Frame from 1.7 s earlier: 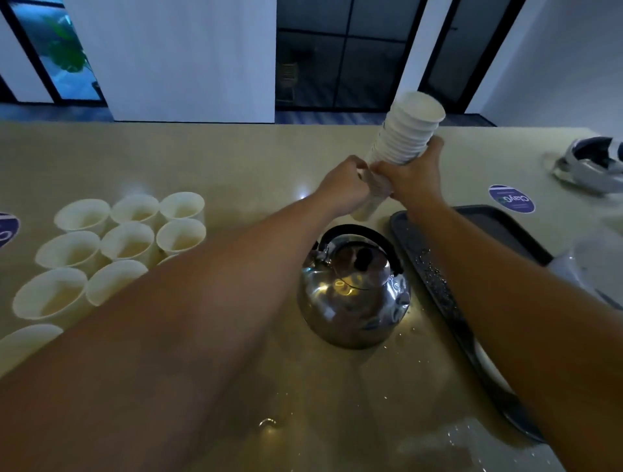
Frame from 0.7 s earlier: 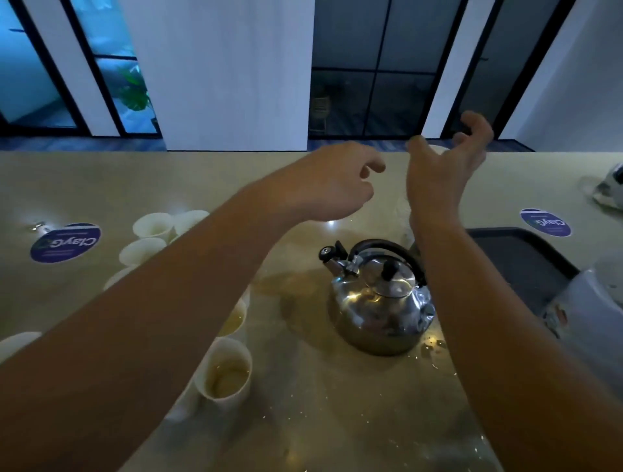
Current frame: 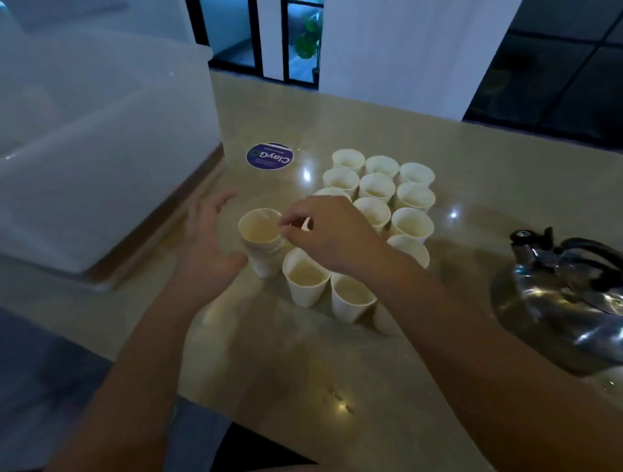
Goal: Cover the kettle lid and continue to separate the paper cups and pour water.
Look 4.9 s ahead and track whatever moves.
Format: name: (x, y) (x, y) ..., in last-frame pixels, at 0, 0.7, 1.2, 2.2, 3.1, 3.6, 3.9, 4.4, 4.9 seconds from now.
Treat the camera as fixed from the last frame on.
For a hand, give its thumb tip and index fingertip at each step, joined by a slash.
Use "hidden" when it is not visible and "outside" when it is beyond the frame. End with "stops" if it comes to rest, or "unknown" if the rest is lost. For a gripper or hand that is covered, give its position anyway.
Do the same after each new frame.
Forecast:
short stack of white paper cups: (263, 240) (268, 169) (439, 213) (456, 233) (466, 259) (523, 306) (546, 353) (543, 356) (531, 355)
white paper cup: hidden hidden hidden (554, 154) (454, 194) (465, 184) stops
left hand: (244, 259)/(235, 193) (298, 201)/(263, 137) (469, 245)/(447, 194) (492, 258)/(470, 199) (510, 311)/(496, 214) (550, 362)/(552, 246) (577, 396)/(575, 301) (579, 385)/(588, 282) (561, 239)/(553, 233)
right hand: (282, 225)/(276, 226) (302, 162)/(286, 153) (483, 191)/(468, 192) (608, 157)/(601, 152) (467, 198)/(462, 196) (496, 172)/(498, 156) (579, 223)/(581, 218) (610, 234)/(605, 252) outside

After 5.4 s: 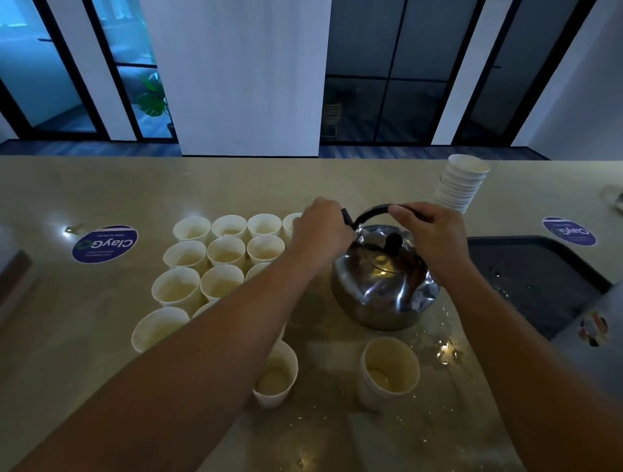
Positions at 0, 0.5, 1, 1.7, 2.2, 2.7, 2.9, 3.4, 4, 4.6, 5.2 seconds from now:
steel kettle with black handle: (384, 271) (366, 239) (351, 231) (347, 228) (346, 230) (368, 237) (394, 261) (419, 296) (415, 289) stops
short stack of white paper cups: (387, 373) (387, 373) (387, 373) (387, 373) (387, 373) (387, 373) (387, 373) (387, 373) (387, 373) (394, 373) (363, 359)
left hand: (345, 225)/(343, 222) (321, 190)/(344, 191) (307, 188)/(322, 193) (301, 196)/(315, 195) (300, 195)/(317, 195) (338, 184)/(355, 190) (362, 210)/(372, 216) (385, 252)/(396, 261) (396, 291)/(407, 250) (431, 410)/(378, 303) (396, 355)/(371, 325)
right hand: (393, 206)/(395, 207) (368, 167)/(371, 172) (337, 166)/(341, 171) (321, 166)/(330, 171) (322, 167)/(331, 171) (390, 168)/(392, 174) (414, 198)/(418, 201) (438, 246)/(444, 244) (431, 267)/(431, 254) (396, 350)/(395, 338) (398, 315)/(379, 324)

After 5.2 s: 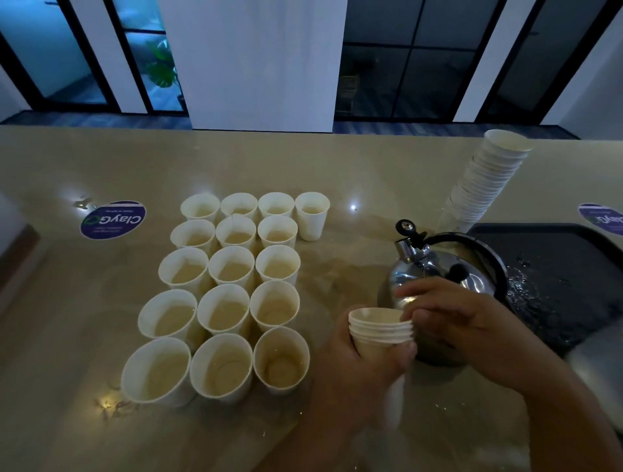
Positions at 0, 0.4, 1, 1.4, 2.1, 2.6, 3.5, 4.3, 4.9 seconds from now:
short stack of white paper cups: (381, 355) (384, 363) (386, 377) (389, 330) (339, 301) (354, 332) (351, 312) (292, 190) (315, 210)
white paper cup: hidden hidden (405, 297) (421, 265) (385, 350) (394, 364) stops
white paper cup: hidden hidden hidden hidden hidden hidden (353, 260) (323, 249) (325, 268)
left hand: (420, 355)/(392, 319) (413, 351)/(396, 330) (418, 356)/(392, 324) (422, 349)/(389, 295) (357, 272)/(324, 237) (387, 318)/(365, 272) (379, 317)/(357, 264) (310, 166)/(281, 143) (324, 217)/(319, 174)
right hand: (428, 315)/(403, 320) (406, 322)/(395, 324) (439, 270)/(437, 287) (468, 235)/(462, 243) (404, 352)/(400, 357) (390, 283)/(379, 290) (380, 254)/(373, 264) (335, 249)/(329, 249) (335, 268)/(330, 268)

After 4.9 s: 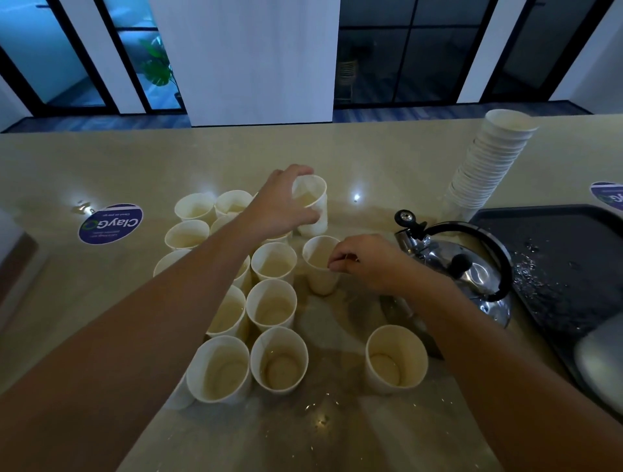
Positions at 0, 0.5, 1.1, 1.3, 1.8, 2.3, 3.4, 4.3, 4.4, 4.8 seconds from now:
steel kettle with black handle: (456, 279) (456, 279) (456, 279) (456, 279) (456, 297) (447, 266) (375, 231) (393, 231) (385, 229) (381, 218)
short stack of white paper cups: (310, 204) (314, 225) stops
left hand: (319, 212)/(312, 167) (314, 242)/(318, 201) (305, 219)/(309, 221) (323, 199)/(330, 198) (404, 225)/(421, 221) (382, 188)/(408, 190) (304, 176)/(333, 173) (312, 175)/(339, 172) (312, 167)/(340, 166) (318, 134)/(346, 133)
right hand: (333, 264)/(328, 264) (334, 273)/(328, 262) (334, 268)/(325, 247) (368, 241)/(364, 209) (466, 237)/(469, 229) (457, 202)/(462, 200) (363, 154)/(366, 145) (370, 154)/(372, 143) (376, 148)/(379, 138) (399, 119)/(403, 110)

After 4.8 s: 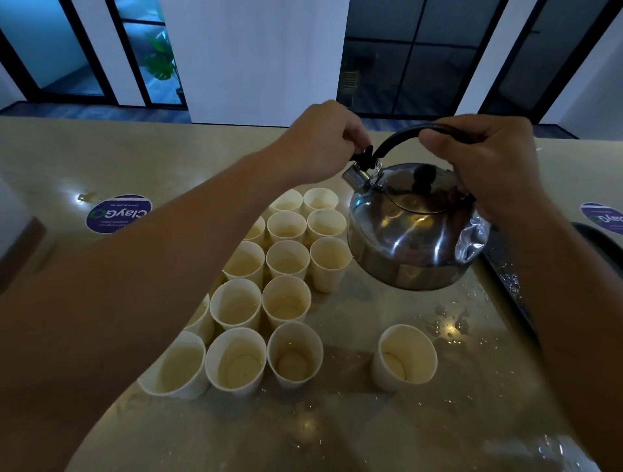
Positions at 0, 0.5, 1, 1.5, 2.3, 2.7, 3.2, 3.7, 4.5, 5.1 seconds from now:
steel kettle with black handle: (417, 219) (434, 258) (436, 262) (439, 263) (454, 273) (487, 313) stops
white paper cup: (404, 358) (404, 358) (404, 358) (404, 358) (404, 358) (404, 358) (404, 358) (407, 358) (387, 334) (413, 351)
white paper cup: hidden hidden hidden hidden hidden hidden hidden hidden (407, 304) (440, 300)
left hand: (345, 139)/(371, 140) (339, 187)/(366, 200) (339, 203)/(360, 216) (342, 203)/(362, 217) (384, 199)/(407, 202) (435, 246)/(451, 248) (457, 264)/(469, 257) (429, 398)/(379, 307) (416, 365)/(383, 323) (432, 376)/(408, 351)
right hand: (426, 131)/(430, 122) (408, 179)/(410, 166) (392, 194)/(393, 181) (393, 196)/(392, 182) (459, 200)/(463, 190) (508, 250)/(514, 240) (512, 257)/(528, 239) (412, 335)/(423, 329) (428, 303)/(411, 303) (469, 275)/(457, 288)

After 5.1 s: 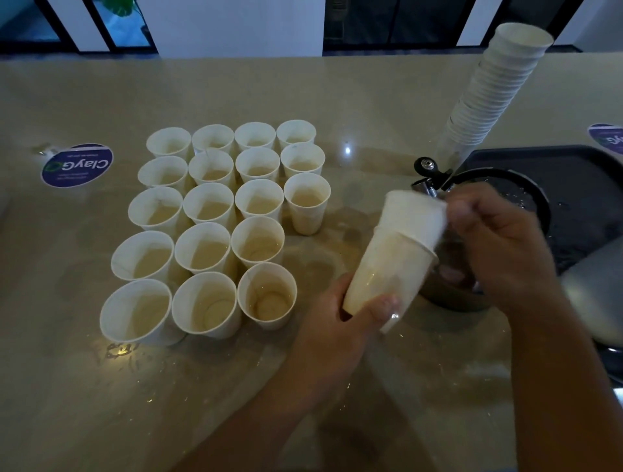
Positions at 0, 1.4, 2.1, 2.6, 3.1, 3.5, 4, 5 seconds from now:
steel kettle with black handle: (472, 241) (472, 241) (472, 241) (472, 241) (472, 241) (465, 242) (454, 244) (439, 226)
white paper cup: (387, 280) (354, 305) (326, 297) (321, 288) (332, 300) stops
white paper cup: (413, 219) (314, 235) stops
left hand: (405, 303)/(384, 282) (367, 341)/(322, 278) (347, 342)/(334, 331) (345, 336)/(331, 308) (410, 302)/(403, 267) (435, 222)/(434, 205) (328, 159)/(343, 148) (329, 184)/(345, 182)
right hand: (452, 195)/(439, 212) (375, 255)/(378, 257) (345, 289)/(353, 304) (344, 272)/(349, 293) (526, 171)/(514, 207) (517, 190)/(530, 177) (503, 169)/(514, 151) (388, 147)/(389, 118)

